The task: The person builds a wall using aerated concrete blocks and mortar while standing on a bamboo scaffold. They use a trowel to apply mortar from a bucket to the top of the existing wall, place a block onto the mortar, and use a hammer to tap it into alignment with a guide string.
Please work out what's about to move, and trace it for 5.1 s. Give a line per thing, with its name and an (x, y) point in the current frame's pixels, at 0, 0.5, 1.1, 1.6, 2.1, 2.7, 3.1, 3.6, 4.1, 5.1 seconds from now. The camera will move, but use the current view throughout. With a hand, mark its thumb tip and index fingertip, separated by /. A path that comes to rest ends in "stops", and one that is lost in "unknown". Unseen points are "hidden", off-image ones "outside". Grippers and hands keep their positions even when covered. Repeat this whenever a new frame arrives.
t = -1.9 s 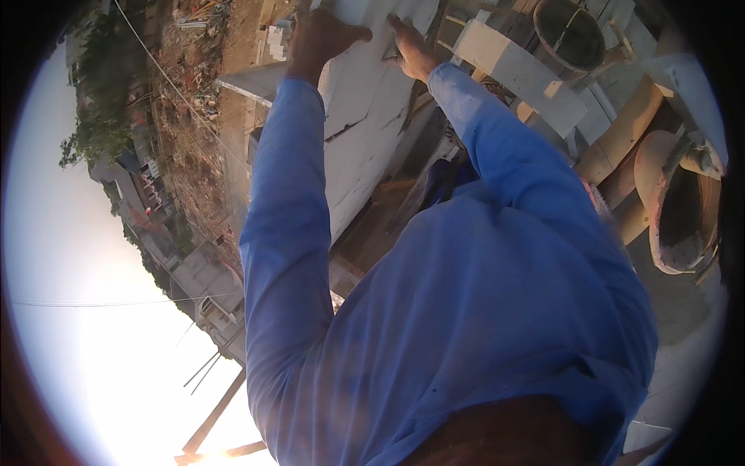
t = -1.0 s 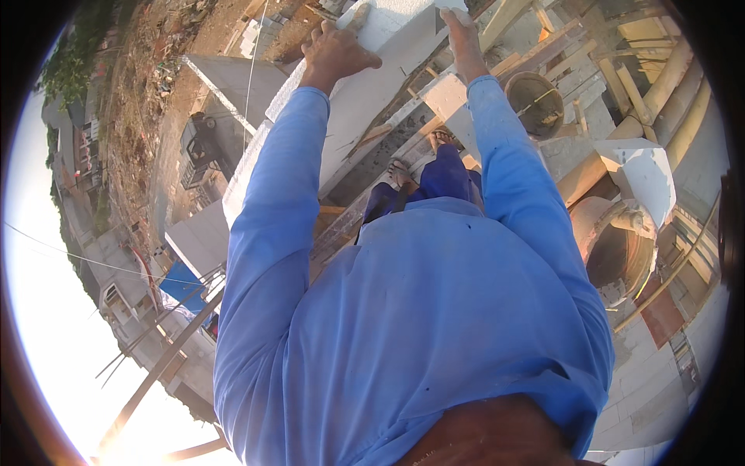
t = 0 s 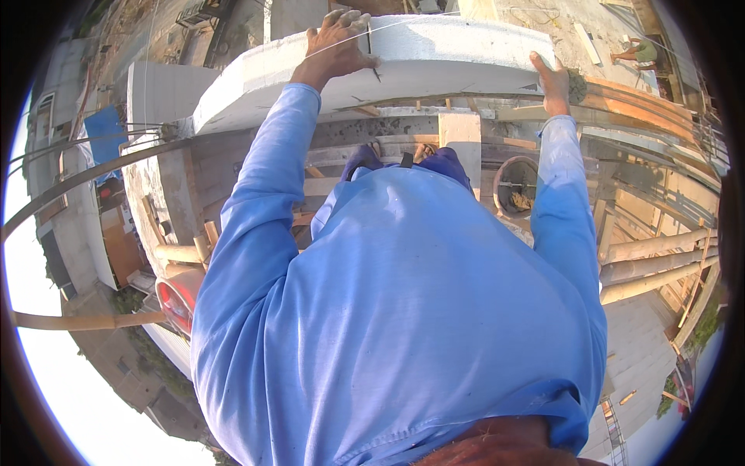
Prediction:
white aerated concrete block: (454, 49) (459, 51) (461, 53) (461, 56) (467, 59) (468, 64) (466, 64) (461, 64) (463, 47) (442, 50)
left hand: (370, 57)/(366, 14) (378, 63)/(373, 15) (374, 70)/(373, 16) (361, 74)/(353, 32) (374, 108)/(376, 93) (399, 121)/(394, 78) (407, 116)/(393, 75) (387, 114)/(388, 73) (400, 57)/(409, 42) (310, 193)/(303, 180)
right hand: (531, 53)/(541, 49) (532, 54)/(541, 51) (532, 58)/(540, 56) (534, 59)/(540, 59) (537, 66)/(547, 60) (515, 59)/(546, 42) (513, 58)/(541, 45) (511, 56)/(541, 42) (485, 39)/(517, 19) (507, 29)/(549, 23)

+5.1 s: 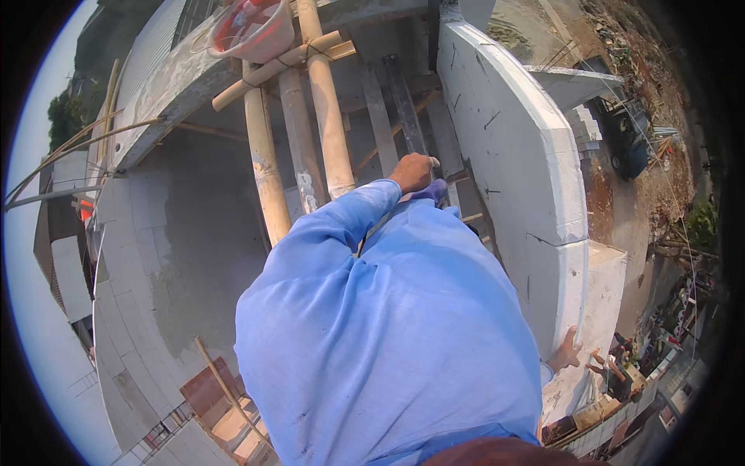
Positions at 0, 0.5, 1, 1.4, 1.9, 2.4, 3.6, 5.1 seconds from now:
hammer: hidden hidden hidden outside outside outside (563, 271) (574, 247)
left hand: (428, 174)/(438, 165) (358, 176)/(356, 161) (344, 95)/(341, 87) outside outside outside (546, 260)/(538, 242) (556, 237)/(547, 219)
right hand: (574, 327)/(580, 353) (579, 330)/(590, 351) (571, 341)/(578, 364) (558, 346)/(561, 371) (515, 358)/(527, 375) (510, 332)/(518, 353) (556, 336)/(574, 360) (563, 337)/(577, 355)

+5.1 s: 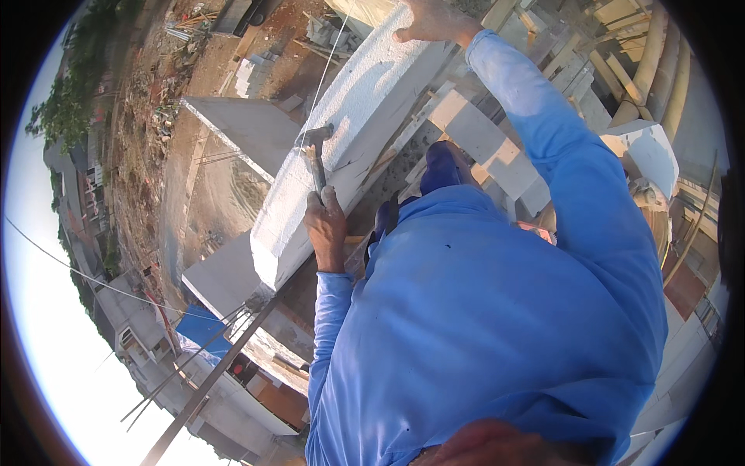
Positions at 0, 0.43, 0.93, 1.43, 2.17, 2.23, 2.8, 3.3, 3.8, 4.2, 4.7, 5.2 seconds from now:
white aerated concrete block: (367, 93) (366, 92) (368, 95) (368, 99) (373, 95) (372, 94) (379, 81) (378, 86) (367, 97) (364, 99) (351, 116) (346, 123)
hammer: (317, 165) (320, 143) (338, 137) (417, 139) (419, 123) (411, 116) (339, 128) (334, 140) (349, 168) (347, 191) (316, 171) (316, 171)
left hand: (329, 188)/(328, 201) (336, 172)/(337, 187) (351, 160)/(346, 173) (417, 159)/(399, 157) (419, 141)/(414, 151) (410, 139)/(411, 151) (355, 140)/(368, 155) (347, 157)/(362, 170) (364, 185)/(369, 197) (357, 203)/(364, 212) (319, 188)/(335, 202) (317, 190)/(335, 210)
right hand: (401, 42)/outside (419, 32)/(422, 30) (415, 39)/(421, 27) (419, 39)/(420, 26) (416, 46)/(422, 6) (417, 45)/(424, 5) (417, 38)/(419, 9) (419, 40)/(422, 5) (401, 59)/(367, 9) (383, 114)/(325, 86) (379, 126)/(330, 91) (381, 131)/(328, 99)

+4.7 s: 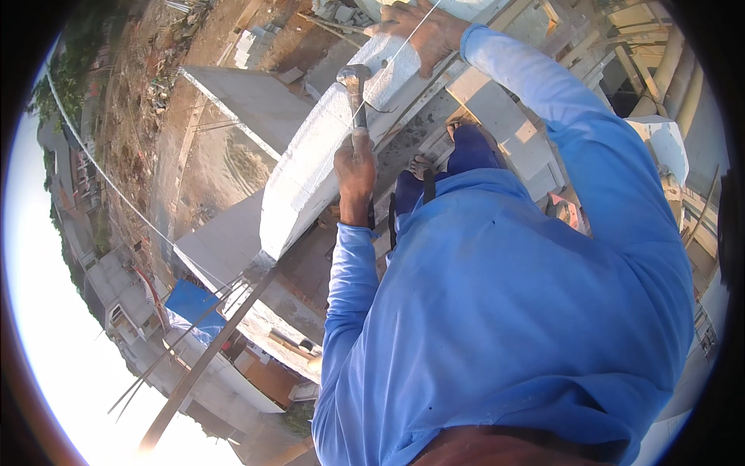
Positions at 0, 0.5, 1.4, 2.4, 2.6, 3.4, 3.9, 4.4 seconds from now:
white aerated concrete block: (402, 55) (395, 61) (422, 49) (435, 23) (429, 25) (421, 29) stops
hammer: (357, 108) (358, 107) (344, 107) (358, 87) (366, 86) (385, 232) (364, 245) (384, 345)
left hand: (356, 129)/(369, 150) (356, 130)/(370, 157) (344, 121)/(361, 143) (358, 105)/(373, 127) (368, 105)/(380, 128) (402, 249)/(395, 252) (379, 263)/(380, 263) (391, 338)/(398, 341)
right hand: (427, 71)/(377, 29) (430, 76)/(373, 38) (388, 38)/(383, 14) (383, 41)/(379, 15) (387, 40)/(381, 13) (394, 57)/(374, 20) (404, 65)/(394, 39) (397, 136)/(382, 131)

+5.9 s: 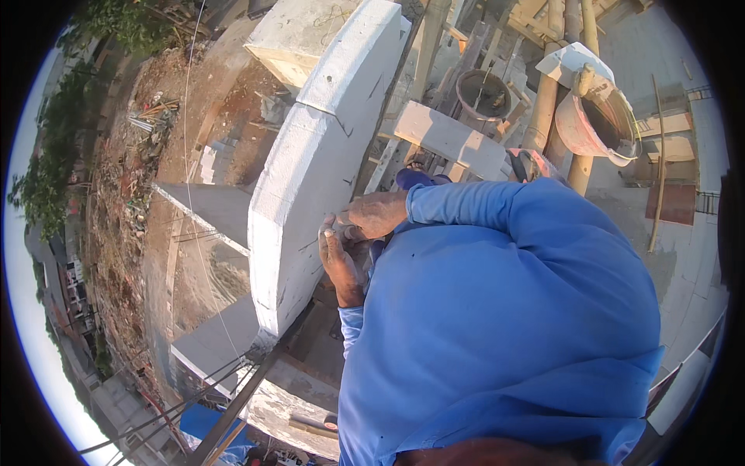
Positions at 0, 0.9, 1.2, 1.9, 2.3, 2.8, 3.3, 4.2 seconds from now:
left hand: (326, 230)/(337, 213) (442, 100)/(428, 87) (452, 99)/(442, 90) (470, 103)/(467, 98) (506, 82)/(500, 79) (564, 65)/(558, 60) (529, 102)/(523, 101) (480, 95)/(471, 96)
right hand: (356, 235)/(353, 225) (492, 104)/(494, 109) (538, 109)/(537, 112) (619, 176)/(618, 185) (620, 163)/(619, 176) (613, 164)/(613, 166) (615, 171)/(612, 171) (620, 169)/(614, 169)

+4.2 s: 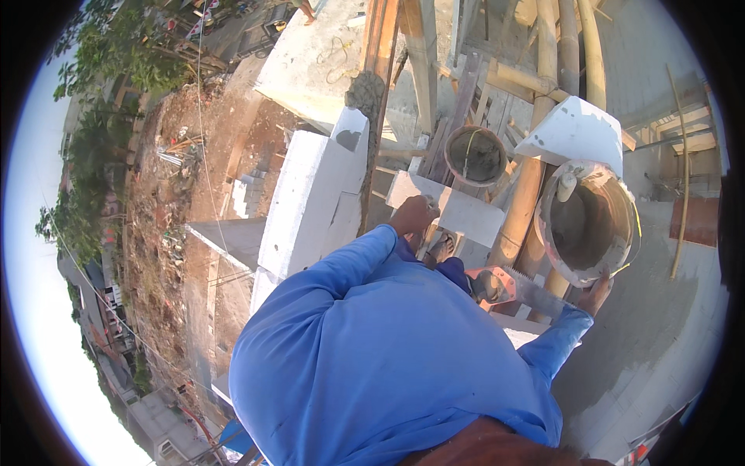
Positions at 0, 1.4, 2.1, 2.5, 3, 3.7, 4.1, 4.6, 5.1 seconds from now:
left hand: (440, 213)/(434, 209) (507, 262)/(514, 253) (483, 293)/(469, 285) (419, 245)/(416, 239) (420, 230)/(412, 227) (479, 205)/(482, 210) (481, 215)/(481, 212) (474, 219)/(481, 220) (488, 211)/(492, 193)
right hand: (609, 268)/(605, 261) (533, 349)/(539, 370) (534, 339)/(557, 356) (533, 338)/(558, 354) (541, 289)/(540, 285) (477, 236)/(475, 232) (476, 237)/(477, 237) (471, 247)/(463, 247) (500, 253)/(496, 254)

